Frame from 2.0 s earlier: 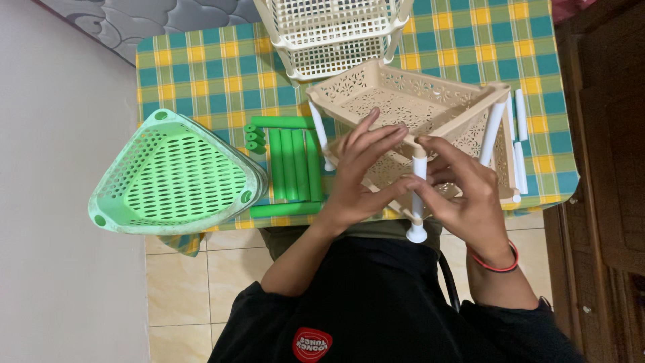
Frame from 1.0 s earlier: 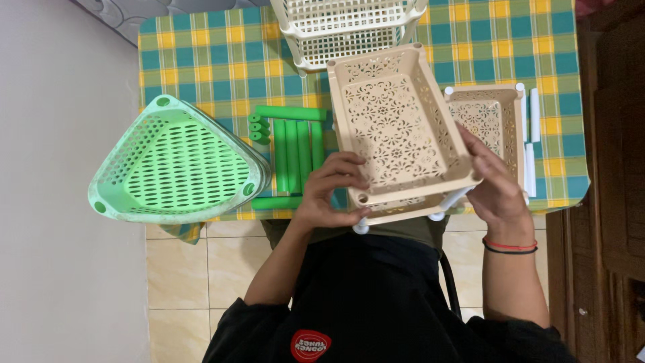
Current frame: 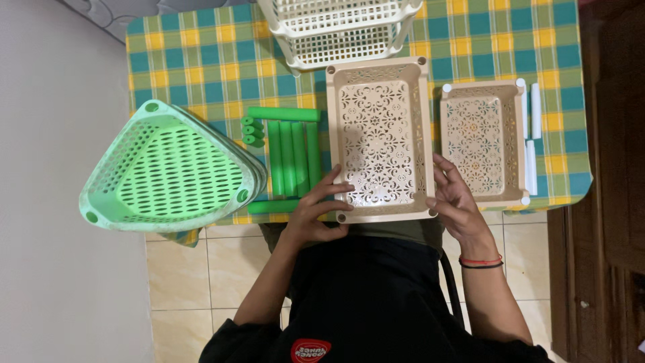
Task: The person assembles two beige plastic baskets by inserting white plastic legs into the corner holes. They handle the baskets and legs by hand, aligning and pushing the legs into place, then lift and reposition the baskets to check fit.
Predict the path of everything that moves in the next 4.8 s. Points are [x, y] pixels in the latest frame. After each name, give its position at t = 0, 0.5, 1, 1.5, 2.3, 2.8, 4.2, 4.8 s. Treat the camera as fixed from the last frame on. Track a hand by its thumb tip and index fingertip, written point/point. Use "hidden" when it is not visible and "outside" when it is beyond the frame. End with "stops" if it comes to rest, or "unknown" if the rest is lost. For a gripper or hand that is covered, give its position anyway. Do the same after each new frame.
white plastic leg: [536, 111] [536, 111] [537, 107] [531, 84] [352, 125] [342, 75] [317, 38] [329, 45]
left hand: [344, 222]/[349, 209] [363, 232]/[353, 201] [348, 219]/[340, 186] [336, 180]/[323, 156] [336, 140]/[327, 120] [335, 96]/[330, 78] [328, 73]/[316, 47] [343, 77]/[333, 63]
right hand: [427, 204]/[431, 155] [511, 146]/[515, 138] [535, 129]/[543, 126] [532, 114]/[534, 108] [393, 129]/[390, 109] [357, 81]/[352, 60] [311, 47]/[319, 35] [401, 59]/[407, 37]

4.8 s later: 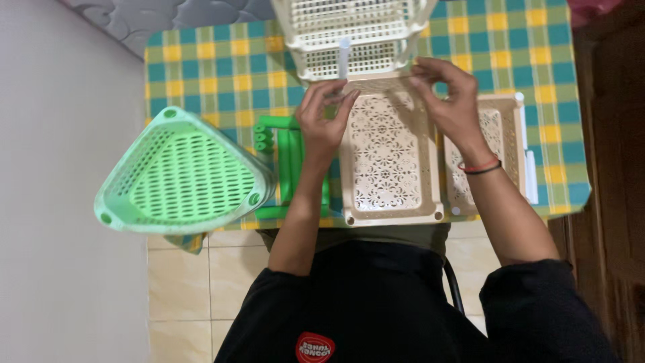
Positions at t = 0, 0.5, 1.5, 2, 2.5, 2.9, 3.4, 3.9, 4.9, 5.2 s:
white plastic leg: [523, 127] [527, 126] [533, 125] [514, 101] [445, 105] [445, 92] [446, 58] [444, 50] [440, 57] [440, 58]
left hand: [357, 96]/[347, 83] [477, 142]/[493, 126] [493, 143]/[516, 123] [499, 114]/[518, 82] [420, 112]/[424, 86] [412, 109]/[417, 95] [428, 87]/[427, 76] [427, 75]/[431, 63] [419, 89]/[424, 74] [413, 86]/[424, 72]
right hand: [411, 80]/[417, 60] [537, 137]/[541, 132] [534, 140]/[540, 136] [521, 123]/[527, 109] [466, 116]/[467, 102] [459, 91]/[476, 62] [437, 67]/[440, 48] [435, 61]/[438, 44] [431, 66]/[436, 58] [429, 66]/[438, 60]

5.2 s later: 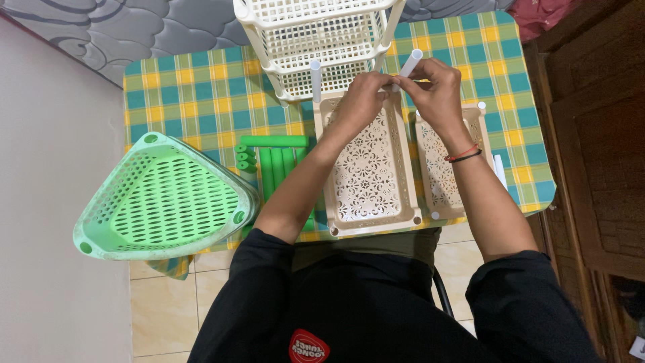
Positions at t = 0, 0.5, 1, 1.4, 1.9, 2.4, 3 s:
white plastic leg: [501, 172] [501, 172] [501, 172] [514, 176] [524, 162] [461, 149] [340, 204]
left hand: [385, 96]/[394, 83] [395, 98]/[394, 76] [465, 155]/[478, 144] [485, 180]/[505, 173] [498, 156]/[515, 139] [423, 154]/[428, 138] [335, 230]/[330, 213]
right hand: [397, 78]/[405, 72] [425, 94]/[432, 77] [511, 173]/[518, 167] [507, 194]/[515, 187] [517, 181]/[522, 171] [478, 159]/[484, 144] [346, 215]/[339, 200]

